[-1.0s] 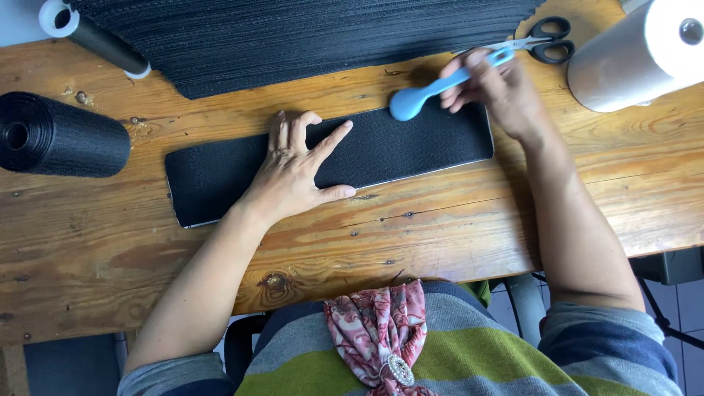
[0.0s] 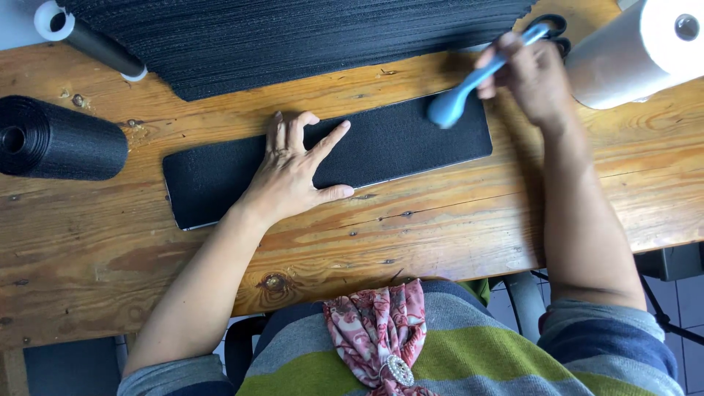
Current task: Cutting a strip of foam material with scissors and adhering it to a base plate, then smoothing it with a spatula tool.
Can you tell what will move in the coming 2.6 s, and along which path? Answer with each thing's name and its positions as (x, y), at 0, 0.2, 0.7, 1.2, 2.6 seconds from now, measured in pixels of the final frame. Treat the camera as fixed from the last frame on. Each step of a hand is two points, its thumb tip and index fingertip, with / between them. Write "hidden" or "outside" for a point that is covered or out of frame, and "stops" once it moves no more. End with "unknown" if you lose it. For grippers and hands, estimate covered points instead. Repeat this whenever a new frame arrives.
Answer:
light blue plastic brush: (479, 78) (479, 73) (455, 80) (418, 98) (499, 74)
right hand: (504, 34)/(477, 66) (507, 29)/(480, 62) (479, 48)/(452, 71) (437, 72)/(414, 91) (520, 91)/(513, 69)

